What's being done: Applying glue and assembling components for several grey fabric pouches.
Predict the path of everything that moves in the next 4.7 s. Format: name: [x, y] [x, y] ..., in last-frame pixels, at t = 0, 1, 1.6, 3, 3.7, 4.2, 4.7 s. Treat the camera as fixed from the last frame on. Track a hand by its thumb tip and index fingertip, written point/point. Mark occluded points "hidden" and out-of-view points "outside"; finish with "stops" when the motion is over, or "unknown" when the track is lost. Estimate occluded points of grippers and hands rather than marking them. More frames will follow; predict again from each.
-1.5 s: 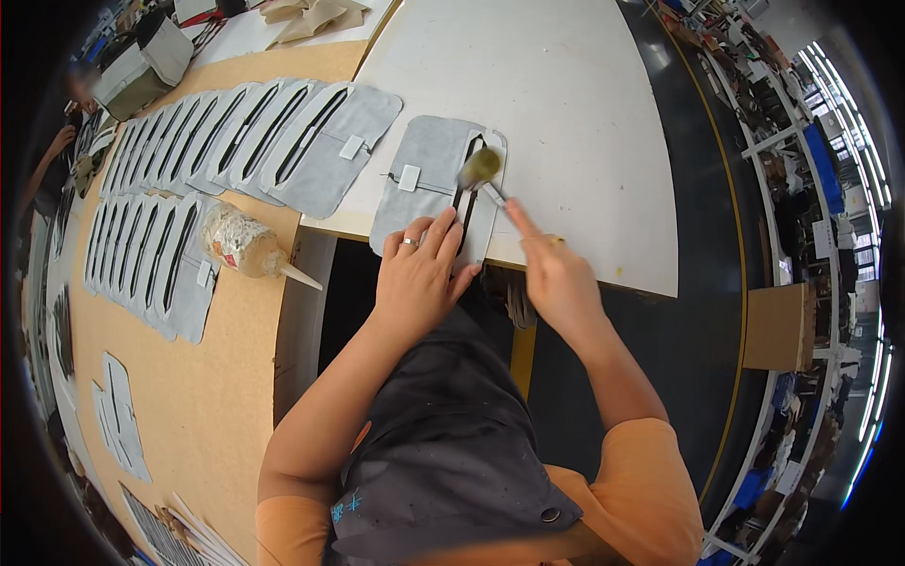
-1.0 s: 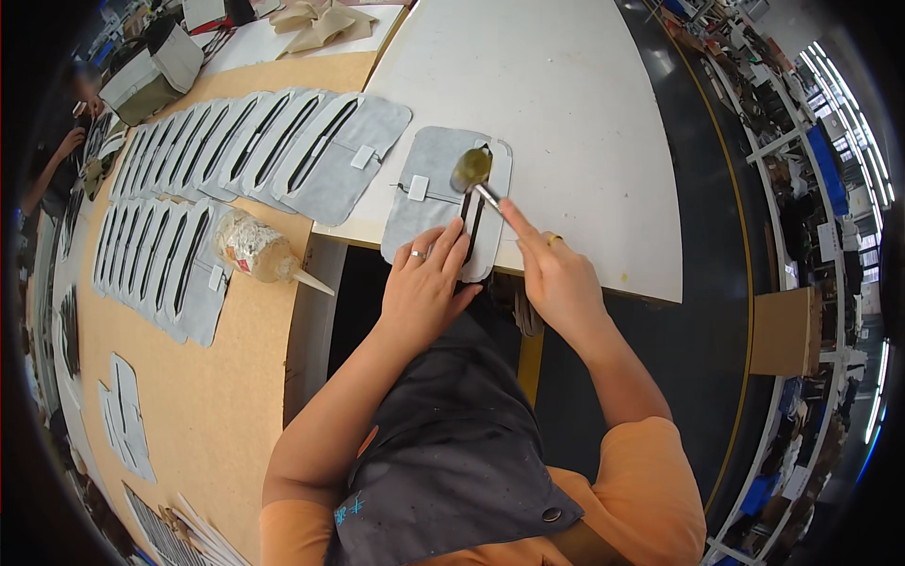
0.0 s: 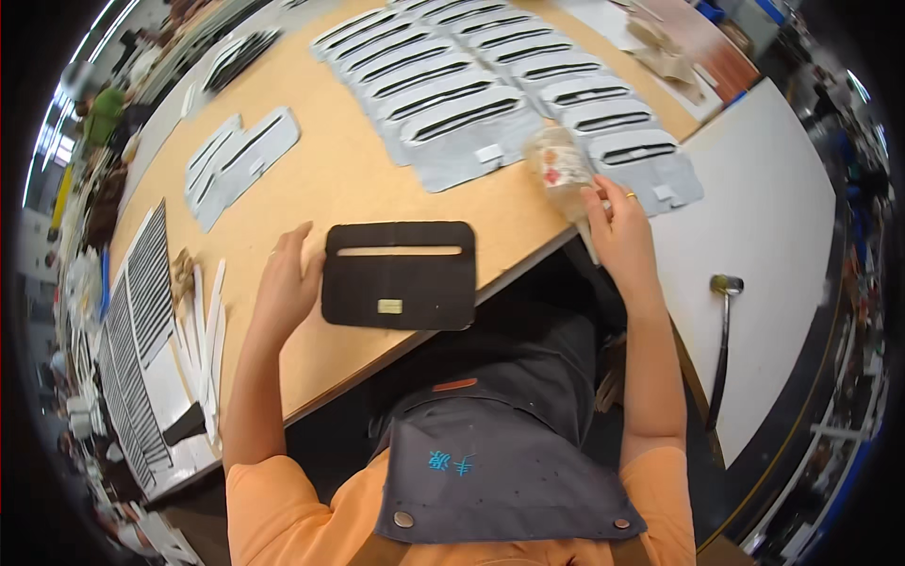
plastic glue bottle with nozzle: [563, 173] [606, 202] [479, 221] [508, 203] [457, 216] [609, 169] [505, 218]
grey slotted fabric pouch panel: [399, 276] [358, 257] [370, 260] [371, 262] [373, 261] [377, 265] [372, 296]
left hand: [319, 250]/[308, 221] [355, 336]/[358, 314] [412, 273]/[409, 265] [411, 270]/[407, 266] [414, 269]/[410, 266] [352, 246]/[341, 226] [390, 369]/[390, 365]
right hand: [588, 193]/[598, 183] [647, 221]/[620, 173] [509, 257]/[538, 194] [559, 216]/[552, 181] [488, 254]/[526, 179] [683, 173]/[621, 142] [550, 232]/[546, 195]

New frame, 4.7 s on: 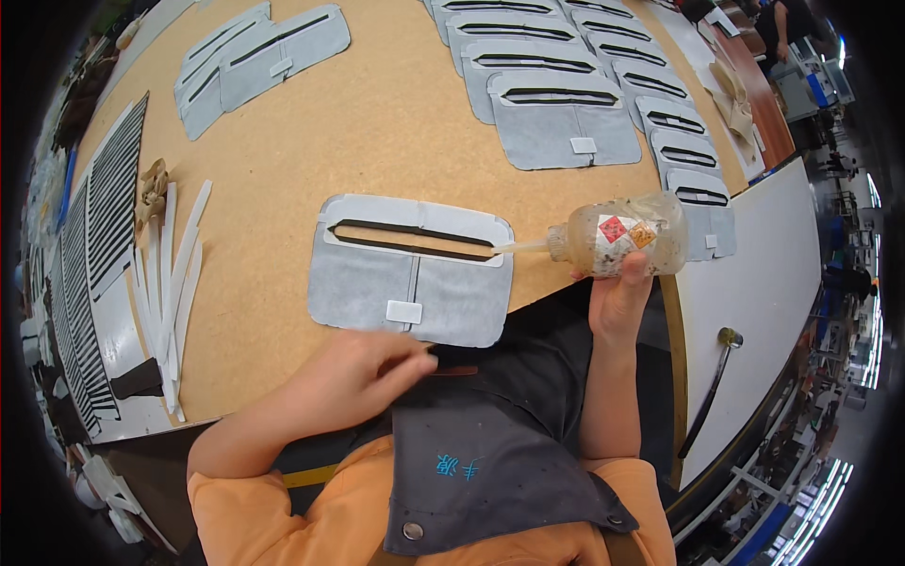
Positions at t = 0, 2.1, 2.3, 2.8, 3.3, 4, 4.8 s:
plastic glue bottle with nozzle: [619, 238] [610, 299] [598, 305] [782, 387] [743, 382] [636, 200] [652, 190]
grey slotted fabric pouch panel: [410, 272] hidden [408, 271] [485, 213] [580, 162] stops
right hand: [642, 259]/[623, 208] [571, 346]/[625, 257] [561, 347]/[625, 257] [789, 415]/[788, 365] [759, 405]/[751, 366] [633, 192]/[656, 173] [536, 223]/[546, 190]

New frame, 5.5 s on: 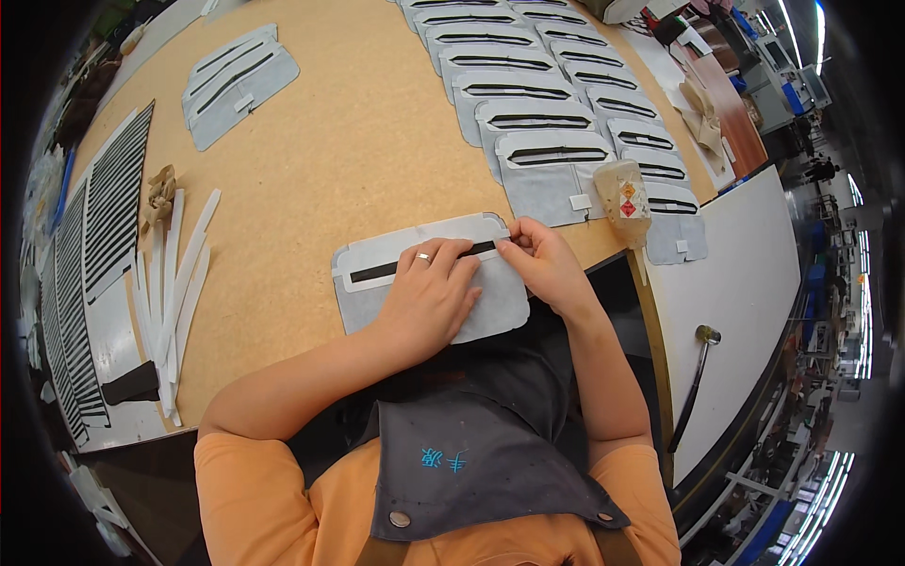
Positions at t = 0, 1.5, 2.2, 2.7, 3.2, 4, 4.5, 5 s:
grey slotted fabric pouch panel: [430, 280] [431, 282] [415, 283] [418, 285] [429, 289] [419, 287] [423, 267] [414, 264]
left hand: [472, 292]/[471, 262] [356, 248]/[364, 206] [358, 258]/[364, 242] [356, 256]/[362, 239] [433, 308]/[454, 280] [426, 273]/[434, 243] [447, 231]/[457, 214] [429, 246]/[443, 222]
right hand: [495, 242]/[493, 239] [499, 272]/[500, 249] [398, 311]/[374, 278] [406, 301]/[369, 280] [451, 219]/[448, 206] [485, 209]/[479, 196] [488, 217]/[475, 201] [474, 232]/[462, 217]

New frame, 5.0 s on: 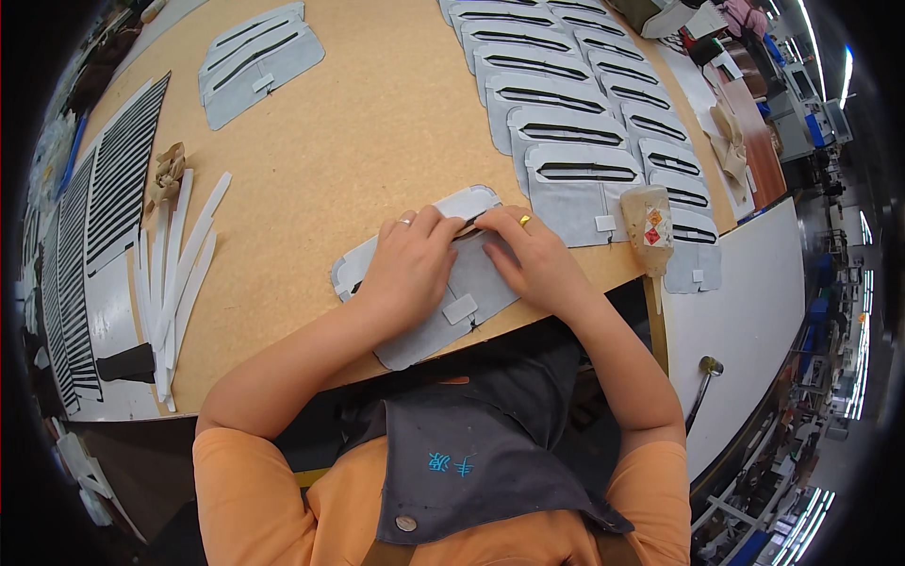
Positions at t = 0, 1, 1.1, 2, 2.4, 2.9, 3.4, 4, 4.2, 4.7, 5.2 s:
grey slotted fabric pouch panel: [431, 276] [430, 279] [431, 278] [436, 278] [436, 275] [434, 280] [428, 277] [432, 279] [436, 275] [431, 222] [418, 228]
left hand: [446, 253]/[463, 229] [404, 275]/[422, 258] [402, 281]/[424, 260] [378, 286]/[397, 262] [341, 309]/[362, 277] [405, 281]/[425, 254] [399, 295]/[420, 262] [402, 290]/[427, 265] [398, 282]/[425, 257] [388, 237]/[385, 224] [407, 300]/[414, 282]
right hand: [494, 244]/[484, 227] [453, 264]/[443, 255] [454, 268]/[443, 258] [438, 280]/[423, 258] [415, 293]/[396, 272] [467, 272]/[455, 251] [463, 269]/[441, 255] [480, 286]/[449, 262] [488, 275]/[465, 255] [562, 256]/[560, 233] [481, 263]/[472, 247]

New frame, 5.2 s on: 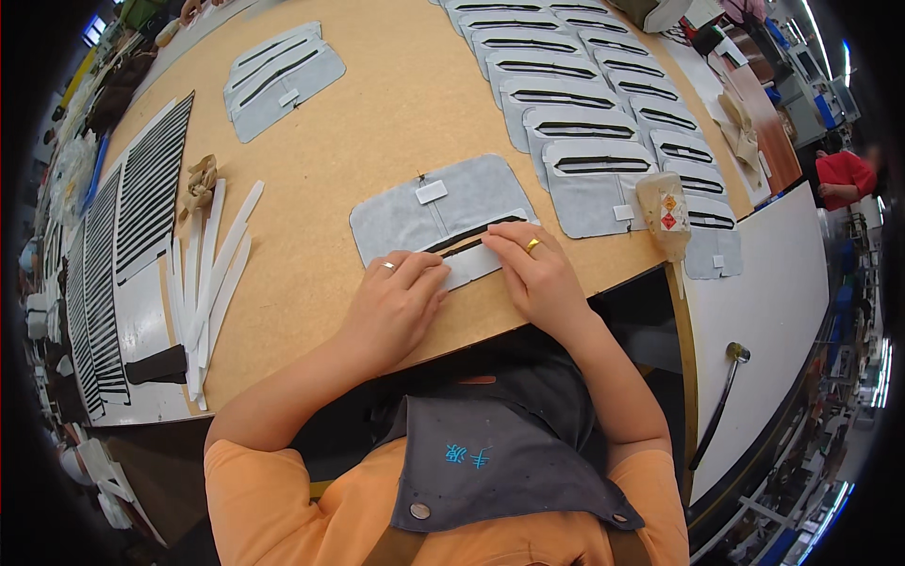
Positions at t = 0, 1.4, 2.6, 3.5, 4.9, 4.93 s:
grey slotted fabric pouch panel: [444, 226] [443, 229] [442, 234] [442, 231] [445, 256] [442, 263]
left hand: [436, 296]/[442, 277] [455, 276]/[475, 252] [427, 294]/[447, 271] [422, 288]/[449, 269] [426, 363]/[433, 304] [414, 369]/[423, 319]
right hand: [505, 258]/[496, 242] [512, 261]/[495, 241] [483, 277]/[466, 271] [501, 271]/[486, 254] [746, 372]/[763, 371] [737, 384]/[753, 387]

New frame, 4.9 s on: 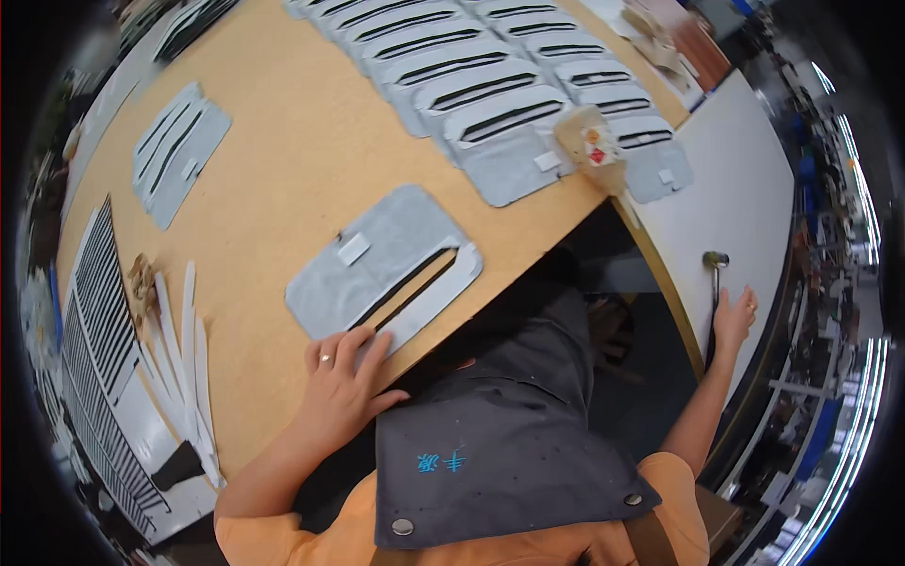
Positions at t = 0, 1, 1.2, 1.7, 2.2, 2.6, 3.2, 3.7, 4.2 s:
small mallet with yellowish head: [714, 304] [744, 324] [733, 335] [729, 322] [709, 317] [726, 305] [714, 307] stops
plastic glue bottle with nozzle: [593, 149] [593, 149] [593, 149] [593, 149] [593, 149] [593, 149] [593, 149] [652, 154] [635, 258]
grey slotted fabric pouch panel: [383, 273] [669, 270] [673, 264] [672, 267] [674, 267] [679, 258] [425, 254] [427, 255] [431, 259]
left hand: [396, 382]/[383, 334] [642, 322]/[664, 292] [648, 318]/[669, 289] [645, 321]/[666, 296] [643, 320]/[668, 295] [647, 284]/[662, 265] [365, 334]/[386, 307] [481, 286]/[481, 272] [485, 282]/[486, 273]
right hand: [726, 287]/[743, 284] [705, 349]/[720, 321] [696, 361]/[713, 332] [695, 354]/[714, 321] [684, 345]/[706, 314] [698, 328]/[717, 299] [623, 177]/[627, 163] [659, 155]/[640, 135] [624, 315]/[641, 216]

